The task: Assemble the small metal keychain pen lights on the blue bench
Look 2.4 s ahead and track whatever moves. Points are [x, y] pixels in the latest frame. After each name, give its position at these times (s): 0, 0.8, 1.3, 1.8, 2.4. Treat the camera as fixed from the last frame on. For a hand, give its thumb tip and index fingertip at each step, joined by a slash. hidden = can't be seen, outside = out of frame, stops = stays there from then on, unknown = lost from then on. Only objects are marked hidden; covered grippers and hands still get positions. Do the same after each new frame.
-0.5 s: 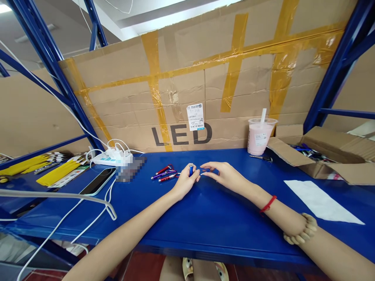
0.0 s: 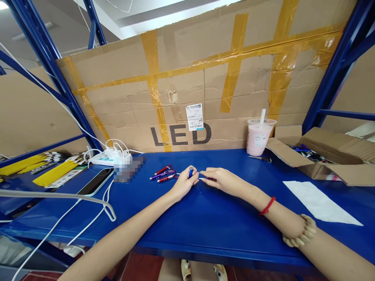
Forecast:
blue metal keychain pen light with clip: [192, 173] [198, 177] [194, 174] [202, 179] [185, 178]
left hand: [203, 172]/[193, 175] [204, 169]/[200, 173] [199, 165]/[198, 168] [200, 177]/[202, 178] [181, 178]/[179, 172]
right hand: [202, 180]/[199, 177] [206, 168]/[200, 163] [205, 169]/[198, 163] [212, 177]/[203, 177] [211, 175]/[207, 177]

